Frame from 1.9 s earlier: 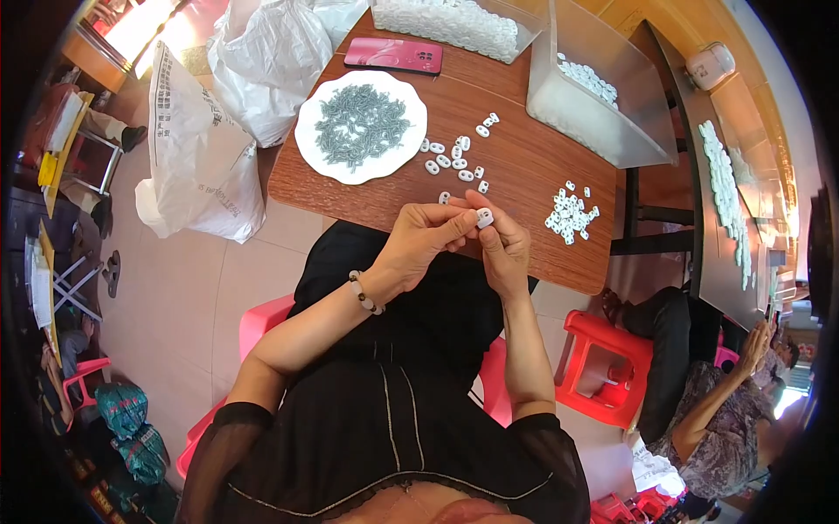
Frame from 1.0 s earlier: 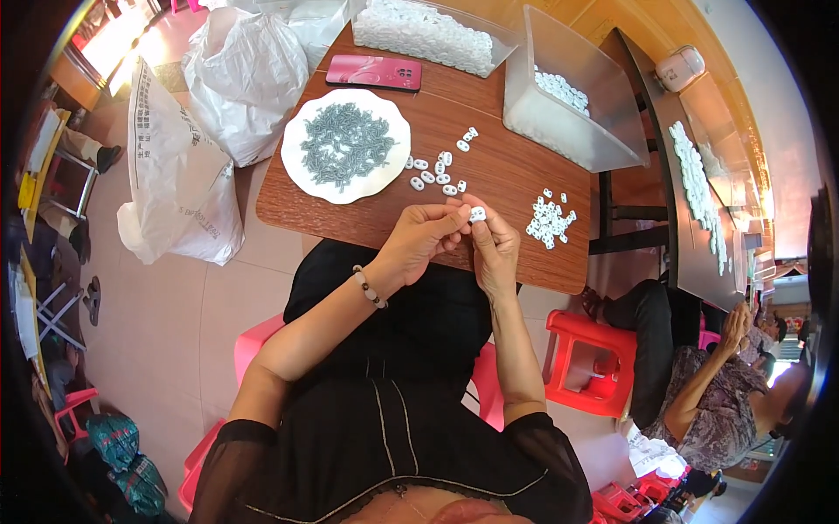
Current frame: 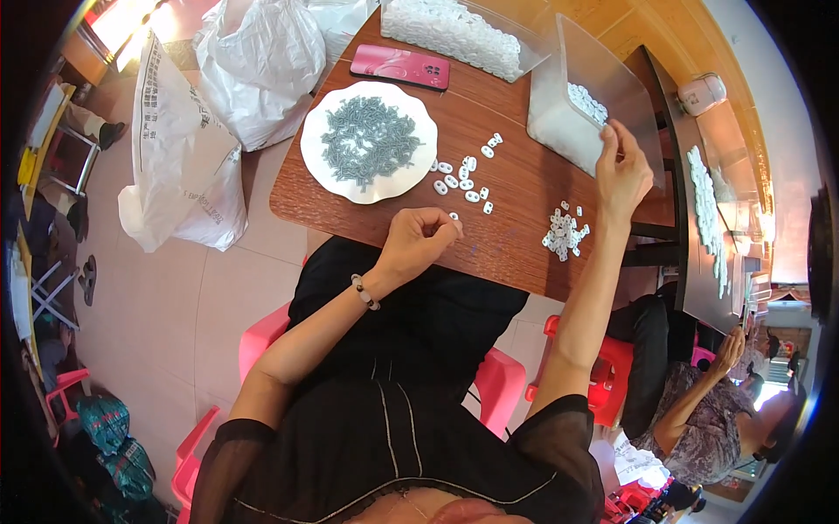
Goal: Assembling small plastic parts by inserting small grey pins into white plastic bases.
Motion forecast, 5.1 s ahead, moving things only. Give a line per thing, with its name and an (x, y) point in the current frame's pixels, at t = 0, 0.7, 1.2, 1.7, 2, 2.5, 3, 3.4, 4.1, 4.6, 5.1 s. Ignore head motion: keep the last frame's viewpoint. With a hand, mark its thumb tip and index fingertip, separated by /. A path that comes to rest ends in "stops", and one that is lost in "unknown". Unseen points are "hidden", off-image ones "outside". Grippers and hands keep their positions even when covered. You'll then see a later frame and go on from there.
white oval plastic base: (454, 217) (456, 217) (456, 214) (455, 211) (441, 196) (451, 208) (462, 223) (467, 230) (432, 229) hidden hidden
white oval plastic base: (472, 196) (472, 198) (472, 228) (460, 222) (454, 219) (457, 220) hidden hidden (456, 220) stops
white oval plastic base: (488, 152) (488, 152) (488, 152) (488, 152) (488, 152) (488, 152) (488, 152) (466, 162) hidden hidden hidden
small white plastic insert: (497, 138) (497, 138) (497, 138) (497, 138) (497, 138) (497, 138) (497, 138) (474, 154) hidden hidden hidden
left hand: (455, 227)/(457, 239) (461, 220)/(462, 235) (460, 219)/(466, 235) (455, 214)/(456, 215) (443, 197)/(446, 191) (454, 211)/(458, 204) (464, 223)/(469, 216) (471, 232)/(474, 227) (437, 230)/(447, 223) (396, 194)/(405, 194) (394, 172)/(398, 171)
right hand: (609, 129)/(613, 123) (476, 204)/(479, 195) (480, 230)/(477, 221) (477, 229)/(479, 215) (459, 228)/(465, 216) (472, 214)/(479, 203) (515, 145)/(511, 133) (496, 167)/(491, 159) (403, 153)/(401, 140) (392, 140)/(397, 137) (401, 158)/(398, 162)

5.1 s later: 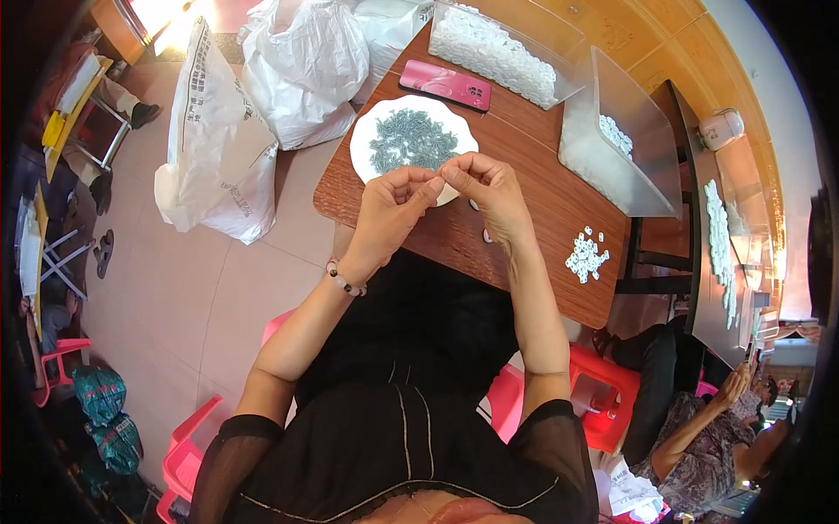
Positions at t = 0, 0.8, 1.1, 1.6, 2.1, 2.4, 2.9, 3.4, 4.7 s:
small white plastic insert: (520, 225) (520, 225) (520, 225) (520, 225) (520, 225) (520, 225) (520, 225) (518, 229) (497, 259)
small grey spring pin: (438, 173) (443, 182) (438, 183) (436, 178) (450, 220) (476, 261) (472, 276) (473, 280) (489, 261)
left hand: (439, 182)/(442, 183) (437, 191)/(437, 185) (435, 190)/(433, 192) (422, 183)/(428, 190) (448, 222)/(451, 231) (474, 257)/(475, 268) (467, 271)/(468, 278) (469, 274)/(468, 282) (483, 260)/(484, 264)
right hand: (446, 171)/(442, 174) (448, 184)/(446, 189) (446, 186)/(447, 186) (450, 172)/(453, 175) (455, 223)/(456, 222) (482, 264)/(485, 260) (513, 254)/(513, 246) (527, 232)/(525, 223) (502, 262)/(497, 264)

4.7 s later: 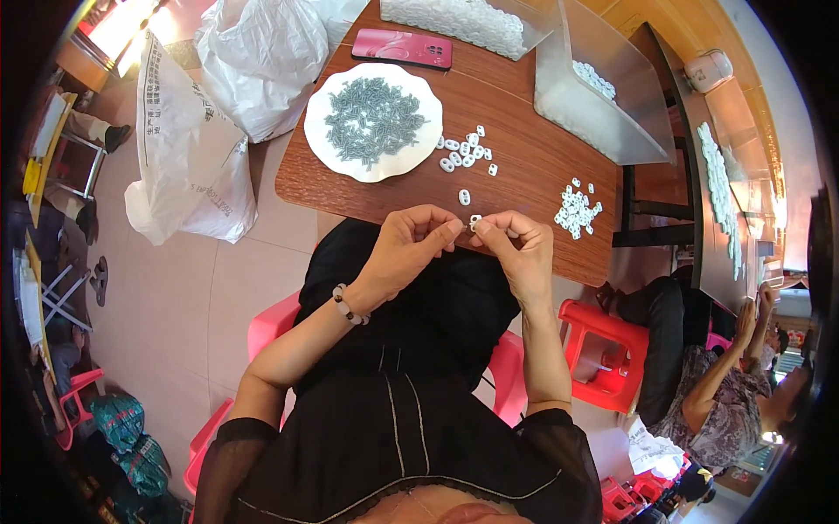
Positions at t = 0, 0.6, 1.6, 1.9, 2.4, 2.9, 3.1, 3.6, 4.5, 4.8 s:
left hand: (459, 225)/(462, 229) (461, 226)/(463, 230) (459, 230)/(460, 233) (457, 230)/(460, 235) (457, 231)/(458, 235) (454, 233)/(456, 236) (455, 233)/(457, 236) (456, 236)/(458, 235) (439, 218)/(449, 214) (439, 220)/(450, 214)

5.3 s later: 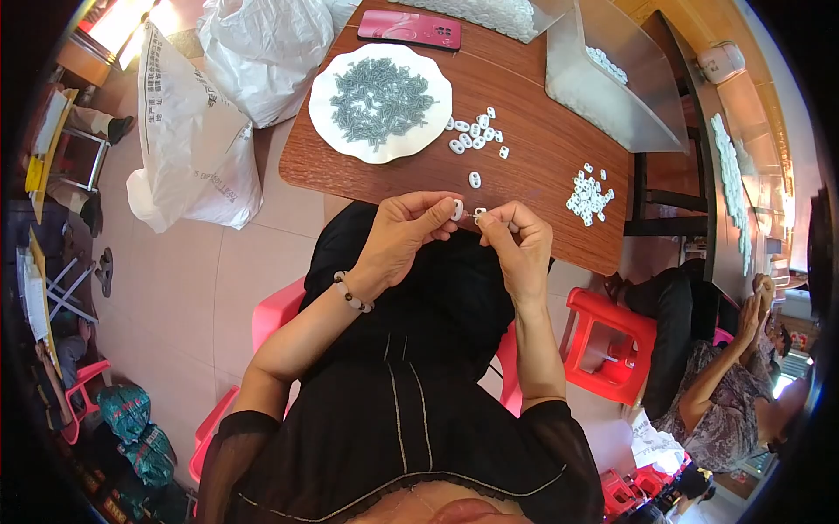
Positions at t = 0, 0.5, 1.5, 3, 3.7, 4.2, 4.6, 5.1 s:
white oval plastic base: (458, 208) (457, 207) (458, 211) (452, 205) (455, 210) (459, 217) (464, 220) (465, 228)
small white plastic insert: (480, 214) (478, 214) (480, 212) (479, 212) (474, 212) (467, 216) (473, 225) (473, 231)
left hand: (448, 204)/(459, 200) (446, 204)/(459, 196) (449, 206)/(459, 201) (442, 204)/(452, 197) (447, 208)/(455, 201) (450, 215)/(459, 207) (454, 216)/(465, 214) (459, 222)/(468, 219)
right hand: (484, 217)/(483, 226) (482, 216)/(483, 227) (483, 215)/(484, 225) (481, 215)/(482, 225) (476, 215)/(478, 224) (468, 222)/(471, 229) (469, 232)/(471, 231) (472, 238)/(471, 236)

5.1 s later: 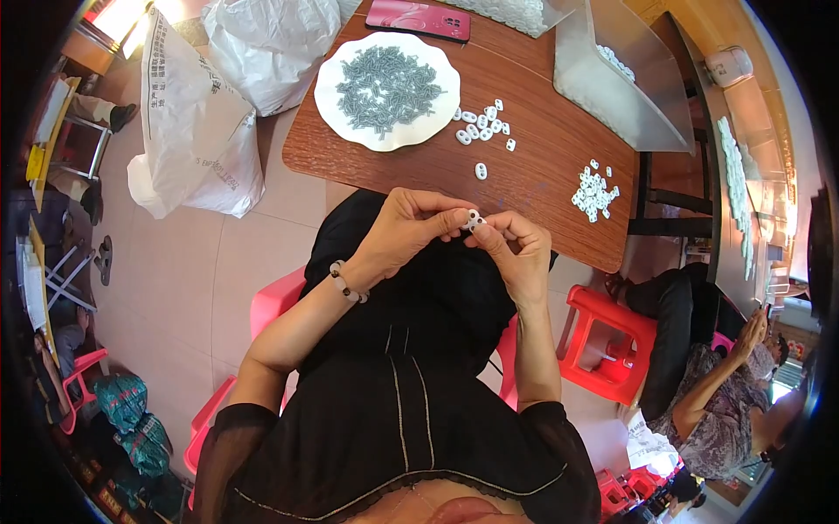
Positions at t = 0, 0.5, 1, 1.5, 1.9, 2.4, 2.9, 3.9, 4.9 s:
white oval plastic base: (471, 219) (479, 224) (489, 234) (492, 240) (491, 242) (495, 248) (495, 251) (504, 212) (496, 222)
small white plastic insert: (478, 223) (488, 229) (496, 236) (497, 243) (496, 245) hidden hidden hidden hidden
left hand: (465, 213)/(474, 210) (473, 216)/(483, 218) (478, 219)/(480, 233) (484, 231)/(487, 241) (486, 234)/(488, 242) (490, 245)/(492, 253) (487, 252)/(491, 255) (499, 208)/(502, 216) (490, 219)/(491, 228)
right hand: (478, 230)/(477, 228) (477, 238)/(488, 201) (479, 251)/(486, 215) (478, 256)/(489, 223) (477, 258)/(488, 222) (480, 262)/(480, 226) (481, 257)/(480, 232) (504, 227)/(495, 184) (488, 231)/(484, 197)

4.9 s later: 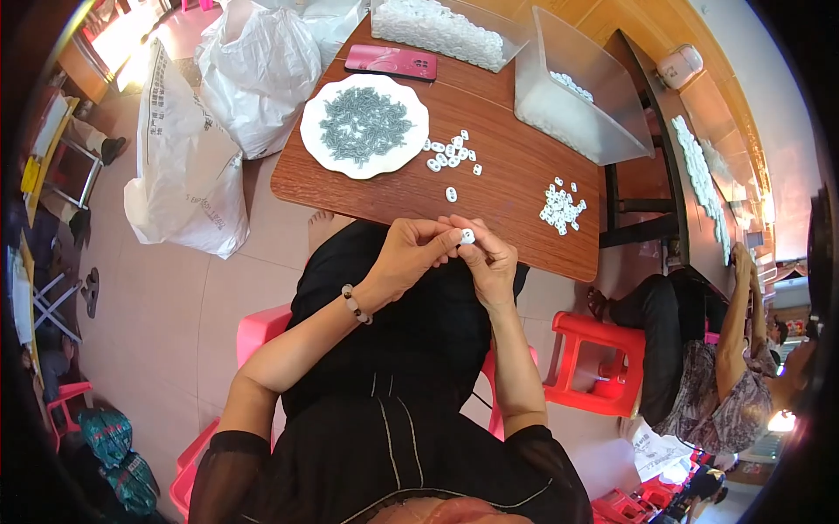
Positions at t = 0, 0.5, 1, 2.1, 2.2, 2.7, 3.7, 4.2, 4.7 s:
white oval plastic base: (467, 237) (470, 240) (472, 238) (511, 211) (552, 179) hidden hidden hidden hidden
left hand: (461, 234)/(464, 245) (463, 239)/(463, 253) (463, 235)/(465, 250) (452, 248)/(454, 265) (447, 244)/(448, 262) (449, 238)/(448, 258) (433, 216)/(432, 219) (358, 152)/(357, 148) (363, 189)/(361, 171)
right hand: (460, 245)/(454, 217) (466, 250)/(453, 224) (470, 249)/(458, 216) (504, 213)/(504, 193) (547, 179)/(551, 157) (582, 100)/(588, 97) (475, 175)/(485, 169) (489, 174)/(490, 174) (477, 185)/(480, 182)

